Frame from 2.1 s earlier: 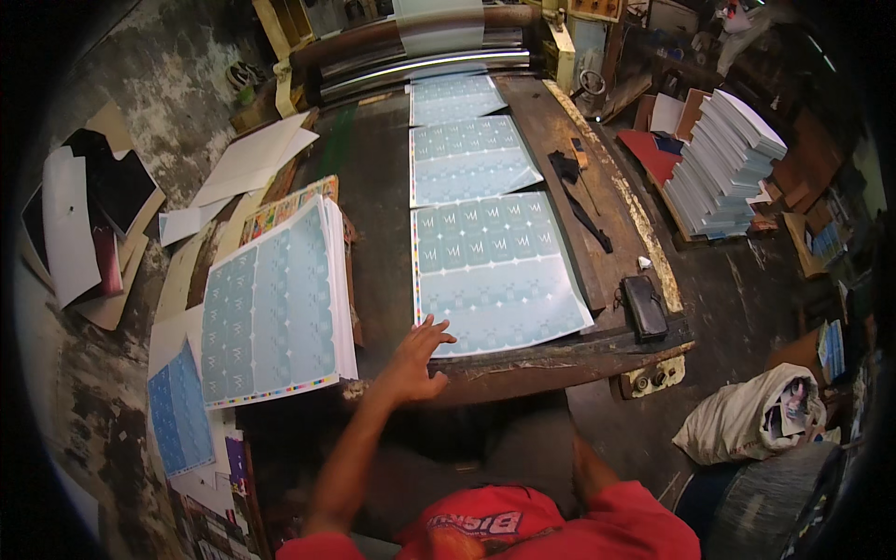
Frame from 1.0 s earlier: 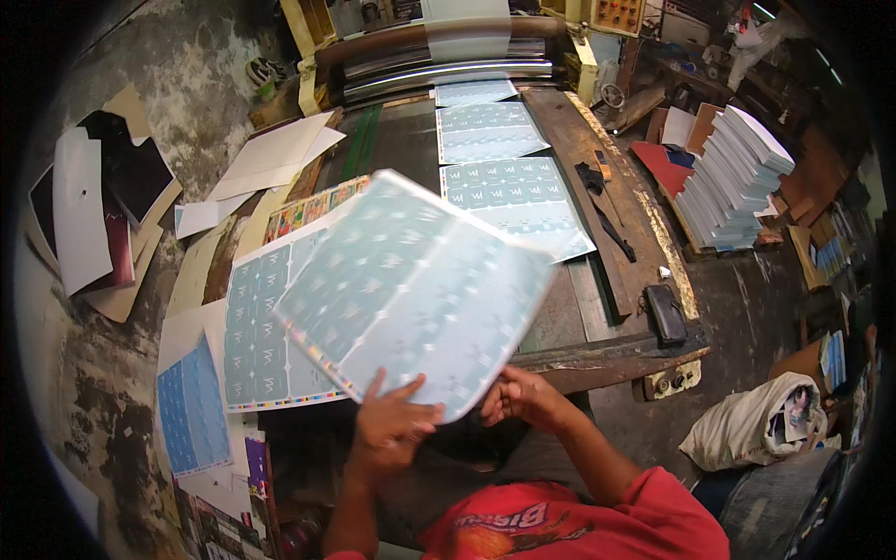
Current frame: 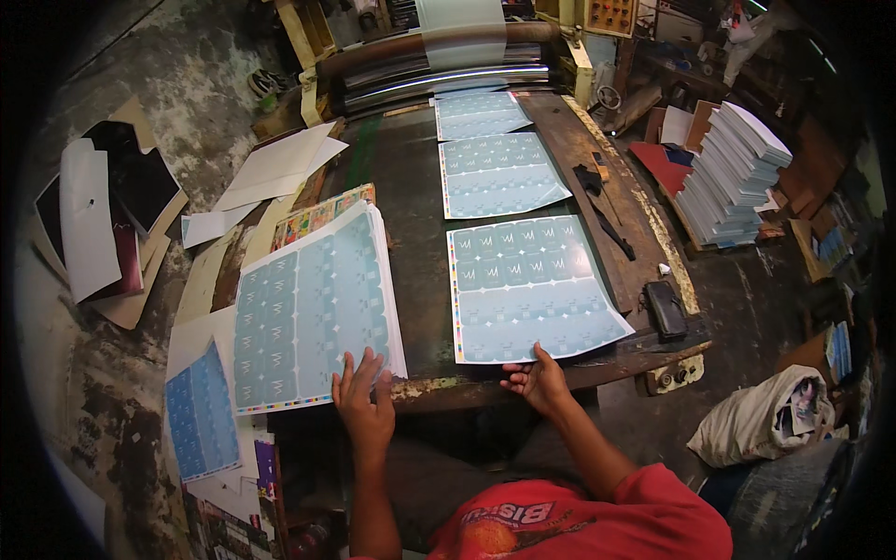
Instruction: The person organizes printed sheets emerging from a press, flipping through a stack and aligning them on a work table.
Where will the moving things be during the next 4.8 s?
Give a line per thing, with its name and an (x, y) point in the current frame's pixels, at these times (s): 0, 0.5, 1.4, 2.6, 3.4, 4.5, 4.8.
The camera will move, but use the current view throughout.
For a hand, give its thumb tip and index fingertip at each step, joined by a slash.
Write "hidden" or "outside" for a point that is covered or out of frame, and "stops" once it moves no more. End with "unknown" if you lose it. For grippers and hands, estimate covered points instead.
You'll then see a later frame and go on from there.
blue-green printed sheet: (529, 287) (468, 110) stops
blue-green printed sheet: (311, 315) (427, 303) (545, 360) (534, 252) (489, 136) stops
blue-green printed sheet: hidden (275, 331) (275, 331) (311, 303) (538, 352) (508, 192) (508, 192)
blue-green printed sheet: hidden hidden hidden hidden (314, 315) (418, 300) (518, 338)
left hand: (383, 373)/(379, 361) (439, 429)/(439, 409) (373, 365)/(369, 345) (366, 364)/(368, 349) (404, 388)/(374, 346) (442, 426)/(443, 413) (461, 437)/(442, 381)
right hand: (538, 343)/(513, 355) (546, 362)/(515, 355) (554, 423)/(538, 429) (542, 313)/(523, 318) (538, 420)/(525, 428) (555, 362)/(532, 351) (548, 387)/(537, 385)

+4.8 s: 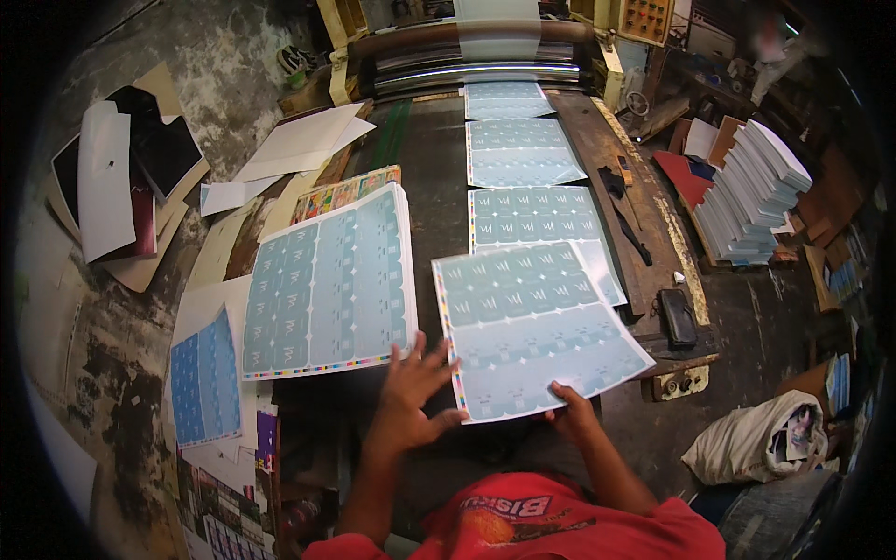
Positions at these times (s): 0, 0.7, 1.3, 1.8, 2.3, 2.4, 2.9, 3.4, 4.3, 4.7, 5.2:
blue-green printed sheet: (532, 330) (556, 357) (552, 311) (506, 101) stops
blue-green printed sheet: (325, 287) (325, 287) (325, 287) (325, 287) (337, 275) (376, 271) (539, 329) (554, 304) (546, 181) stops
blue-green printed sheet: hidden hidden hidden hidden hidden hidden (332, 285) (332, 285) (389, 267) (530, 309) (560, 334)
left hand: (469, 422)/(455, 364) (403, 352)/(388, 319) (387, 337)/(379, 311) (397, 343)/(389, 322) (361, 342)/(365, 329) (400, 365)/(404, 346) (427, 371)/(396, 315) (395, 347)/(393, 330) (423, 375)/(423, 363) (468, 411)/(453, 359) (405, 356)/(395, 331)
right hand: (557, 382)/(545, 379) (565, 425)/(546, 429) (569, 390)/(546, 393) (704, 531)/(583, 504) (482, 409)/(444, 358) (496, 365)/(477, 344) (541, 399)/(527, 407) (557, 378)/(533, 387) (550, 331)/(530, 329) (541, 374)/(529, 374) (553, 409)/(532, 415)

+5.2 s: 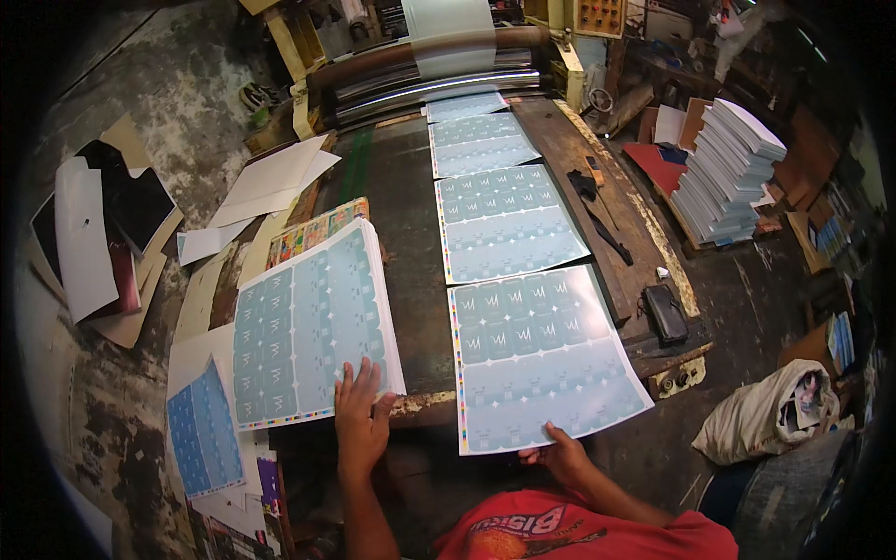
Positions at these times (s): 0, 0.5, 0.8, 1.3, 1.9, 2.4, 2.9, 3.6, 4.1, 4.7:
blue-green printed sheet: (542, 357) (523, 321) (502, 248) stops
blue-green printed sheet: (308, 333) (296, 332) (364, 315) (514, 362) (532, 379) (521, 345) (437, 136) stops
blue-green printed sheet: hidden hidden (305, 330) (305, 330) (305, 330) (305, 330) (305, 330) (305, 330) (312, 327) (531, 341)
left hand: (390, 394)/(378, 369) (322, 378)/(346, 366) (393, 404)/(410, 405) (433, 419)/(417, 391) (397, 399)/(381, 377) (376, 379)/(375, 373) (385, 384)/(380, 371) (383, 385)/(381, 369) (381, 391)/(385, 381) (422, 404)/(371, 348)
right hand: (549, 424)/(528, 432) (553, 392)/(532, 395) (560, 387)/(552, 375) (552, 413)/(544, 410) (562, 444)/(548, 447) (567, 398)/(547, 406) (573, 393)/(567, 380) (575, 556)/(554, 542) (488, 403)/(475, 397) (537, 405)/(522, 413)

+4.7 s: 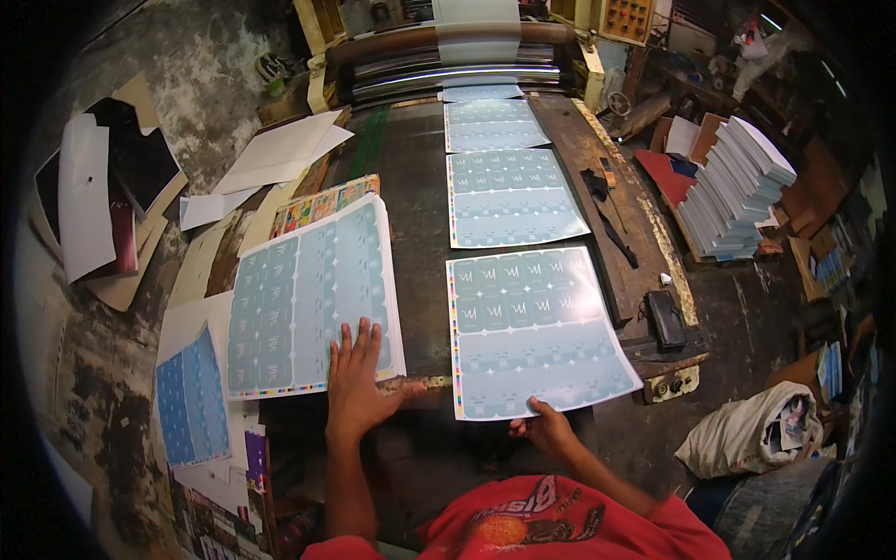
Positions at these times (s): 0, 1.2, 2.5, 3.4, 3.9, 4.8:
blue-green printed sheet: (535, 332) (478, 117) stops
blue-green printed sheet: (308, 304) (486, 312) (519, 301) (470, 131) stops
blue-green printed sheet: hidden (306, 308) (289, 304) (531, 363) (540, 367) (527, 291)
left hand: (421, 387)/(374, 325) (467, 431)/(464, 403) (312, 355)/(328, 343) (427, 385)/(387, 333) (382, 354)/(365, 326) (379, 370)/(377, 357)
right hand: (533, 397)/(517, 404) (532, 373)/(521, 362) (553, 378)/(535, 373) (545, 430)/(533, 435) (551, 436)/(534, 440) (553, 363)/(538, 359)

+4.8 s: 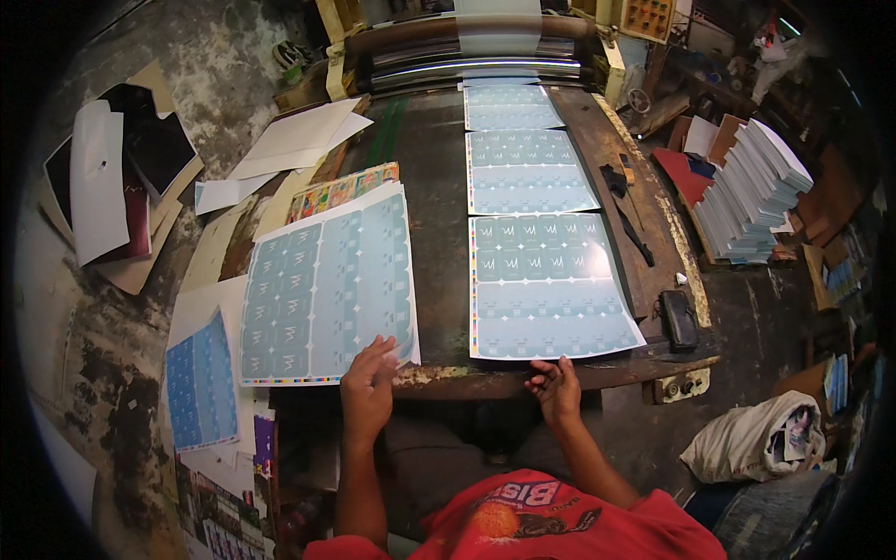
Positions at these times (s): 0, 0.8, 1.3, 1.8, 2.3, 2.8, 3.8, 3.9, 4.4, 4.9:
blue-green printed sheet: (546, 284) (516, 120) stops
blue-green printed sheet: (329, 291) (530, 326) (529, 359) (530, 325) (527, 198) stops
blue-green printed sheet: hidden (345, 296) (345, 296) (345, 296) (345, 296) (331, 288) (550, 330) (550, 327) (559, 280) (559, 280)
left hand: (394, 358)/(392, 345) (485, 437)/(477, 397) (442, 496)/(444, 478) (464, 464)/(430, 405) (427, 372)/(411, 332) (332, 345)/(342, 333) (404, 356)/(408, 344) (405, 356)/(408, 344) (410, 359)/(408, 344) (410, 366)/(404, 344)
right hand: (566, 358)/(551, 354) (555, 386)/(541, 386) (558, 425)/(541, 429) (570, 386)/(546, 393) (565, 368)/(553, 354) (564, 368)/(544, 357) (565, 398)/(540, 405) (565, 394)/(539, 401) (571, 373)/(553, 358) outside

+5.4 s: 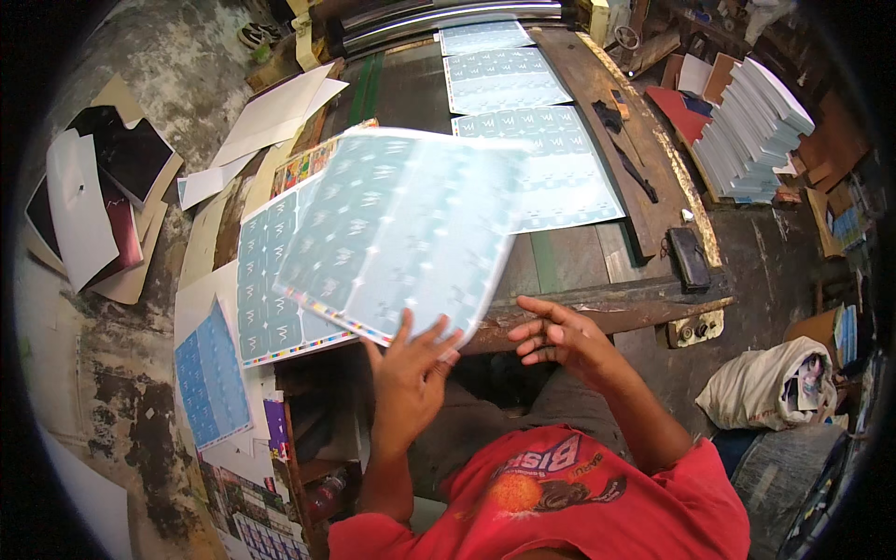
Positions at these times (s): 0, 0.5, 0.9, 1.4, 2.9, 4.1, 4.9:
blue-green printed sheet: (399, 235) (549, 283) (557, 261) (545, 215) stops
blue-green printed sheet: (273, 287) (273, 287) (273, 287) (273, 287) (555, 261) (474, 162) (474, 162)
blue-green printed sheet: hidden hidden hidden hidden (318, 262) (546, 293) (551, 287)
left hand: (451, 356)/(458, 335) (427, 321)/(371, 243) (434, 341)/(387, 281) (400, 312)/(385, 292) (398, 312)/(390, 287) outside outside
right hand: (562, 330)/(524, 308) (554, 358)/(538, 364) (562, 332)/(538, 343) (565, 290)/(548, 288) (578, 332)/(557, 338) (571, 361)/(560, 363) (583, 351)/(560, 355)

